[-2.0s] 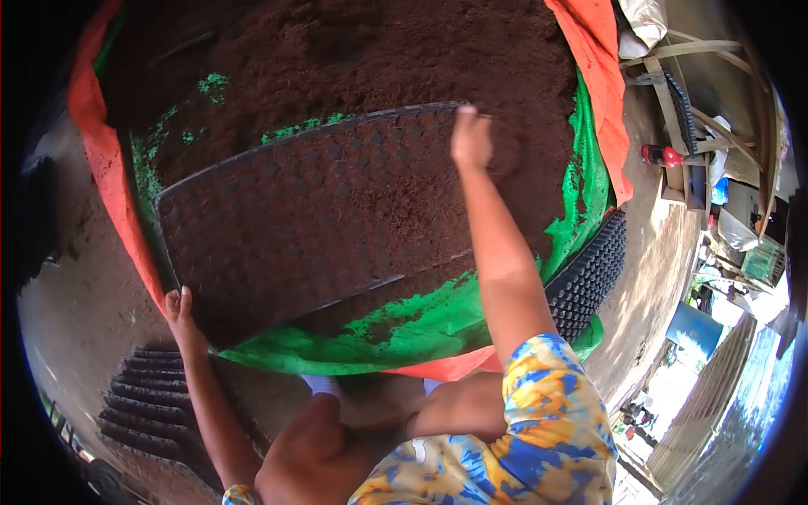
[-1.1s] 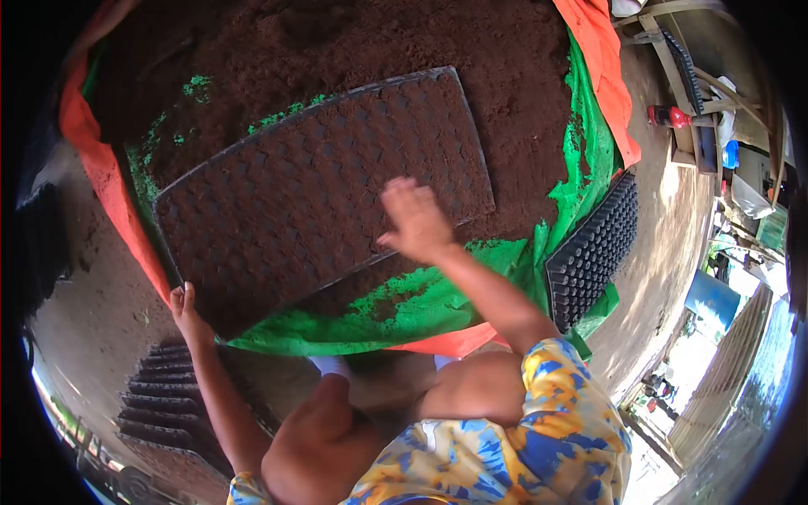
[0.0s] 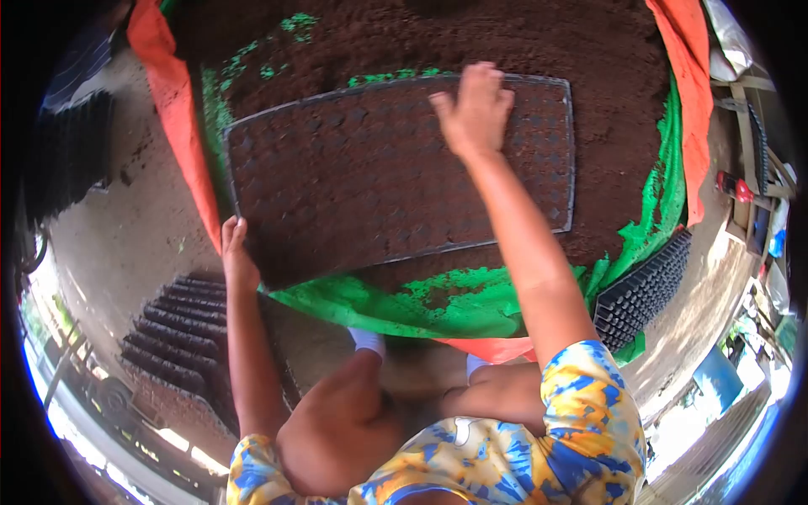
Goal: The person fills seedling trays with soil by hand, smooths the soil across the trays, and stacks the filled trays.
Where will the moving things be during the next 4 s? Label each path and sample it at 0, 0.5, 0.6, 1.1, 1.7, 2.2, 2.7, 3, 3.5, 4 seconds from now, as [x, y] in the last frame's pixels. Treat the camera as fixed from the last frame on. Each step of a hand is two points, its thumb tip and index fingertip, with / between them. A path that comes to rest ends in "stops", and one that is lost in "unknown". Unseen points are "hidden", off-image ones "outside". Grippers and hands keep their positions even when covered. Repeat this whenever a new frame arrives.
black plastic seedling tray: [401, 174] [396, 173] [399, 173] [420, 184] outside outside stops
left hand: [241, 220]/[242, 215] [242, 223]/[241, 218] [243, 223]/[242, 219] [217, 255]/[212, 248] outside [250, 476]/[253, 471] [133, 469]/[114, 455] [555, 492]/[564, 476] [462, 314]/[450, 271] [500, 323]/[494, 275]
right hand: [439, 98]/[481, 67] [458, 217]/[463, 177] [542, 181]/[562, 162] [653, 167]/[657, 154] unknown

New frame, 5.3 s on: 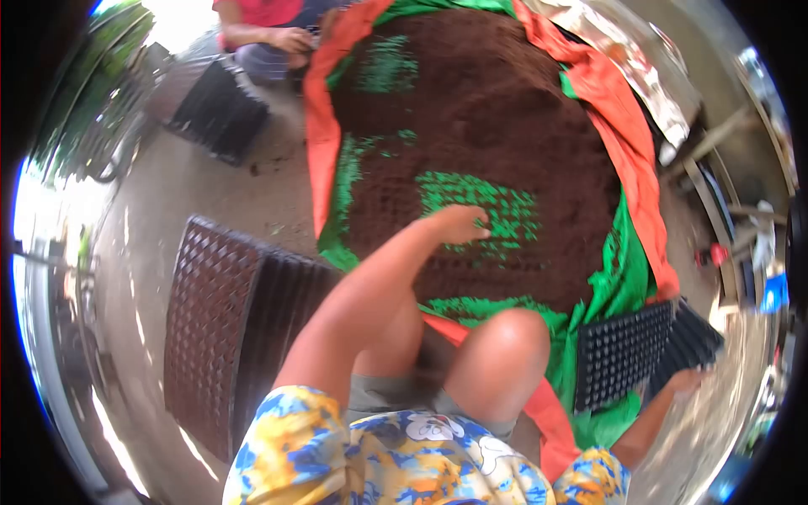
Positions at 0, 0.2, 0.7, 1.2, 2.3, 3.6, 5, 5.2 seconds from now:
black plastic seedling tray: [688, 347] [686, 334] [707, 312] [653, 191] [451, 262] [467, 280] stops
left hand: [488, 236]/[483, 220] [484, 234]/[479, 218] [477, 225]/[474, 210] [471, 196]/[465, 178] [427, 226]/[434, 206] [454, 143]/[434, 136] [476, 137]/[474, 140] [469, 136]/[473, 144]
right hand: [694, 366]/[708, 364] [700, 350]/[715, 349] [729, 335]/[745, 334] [722, 253]/[742, 231] [591, 239]/[598, 261] [545, 104]/[547, 105] [526, 153]/[526, 160] [543, 158]/[535, 163]

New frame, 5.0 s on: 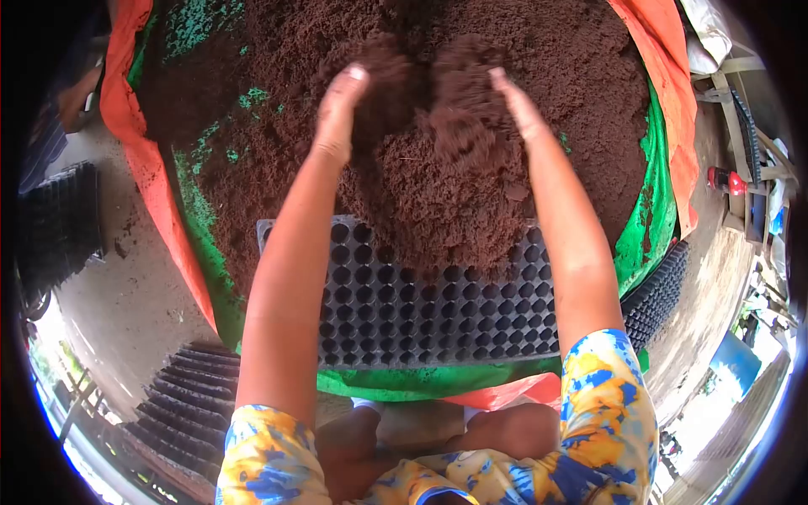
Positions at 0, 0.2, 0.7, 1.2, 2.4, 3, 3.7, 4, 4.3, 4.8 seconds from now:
black plastic seedling tray: [423, 290] [423, 290] [423, 290] [423, 290] [414, 277] [458, 191] stops
left hand: [365, 75]/[364, 71] [346, 88]/[364, 88] [392, 154]/[384, 152] [402, 173]/[383, 177] [273, 278]/[271, 279] [264, 221]/[264, 213] [290, 313]/[292, 301] [302, 312]/[303, 296] [277, 309]/[278, 295] [257, 301]/[266, 290]
right hand: [491, 77]/[486, 75] [535, 94]/[511, 93] [474, 190]/[467, 169] [433, 185]/[423, 190] [524, 216]/[524, 202] [361, 125]/[372, 105] [497, 212]/[518, 174] [377, 304]/[362, 279] [564, 234]/[587, 217] [298, 286]/[275, 265]

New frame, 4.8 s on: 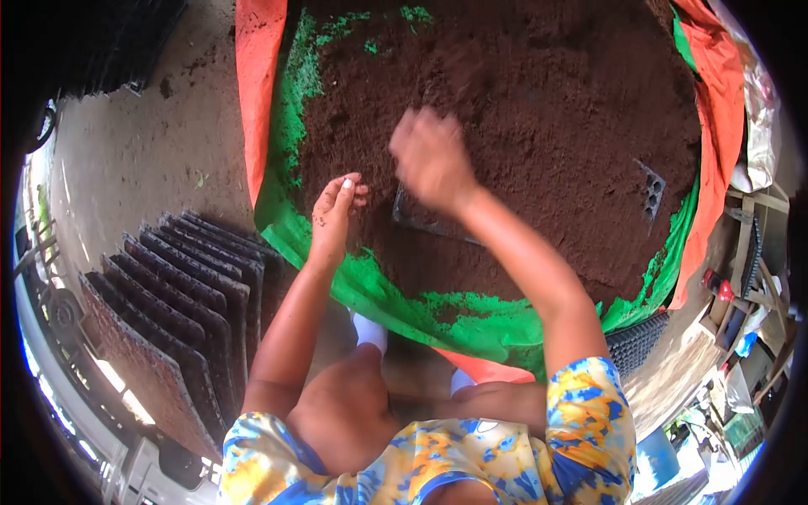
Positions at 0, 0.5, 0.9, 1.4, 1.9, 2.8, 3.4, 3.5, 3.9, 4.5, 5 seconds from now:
black plastic seedling tray: [530, 187] [529, 173] [517, 207] [522, 200] [508, 193] [474, 192] [475, 205] [473, 207] [461, 194] stops
left hand: [350, 182]/[359, 177] [397, 202]/[397, 196] [394, 256]/[386, 256] [380, 212]/[377, 199] [386, 228]/[387, 219] [329, 223]/[320, 231] [327, 222]/[322, 232] [315, 223]/[310, 234] [297, 219]/[295, 229] [298, 217]/[295, 226] [298, 217]/[294, 222]
right hand: [401, 187]/[394, 156] [400, 169]/[394, 117] [417, 122]/[453, 88] [395, 218]/[413, 167] [471, 284]/[485, 239] [552, 251]/[598, 233] [550, 144]/[582, 130] [475, 139]/[508, 109] [607, 170]/[619, 176] [535, 236]/[569, 217] [538, 251]/[571, 229]

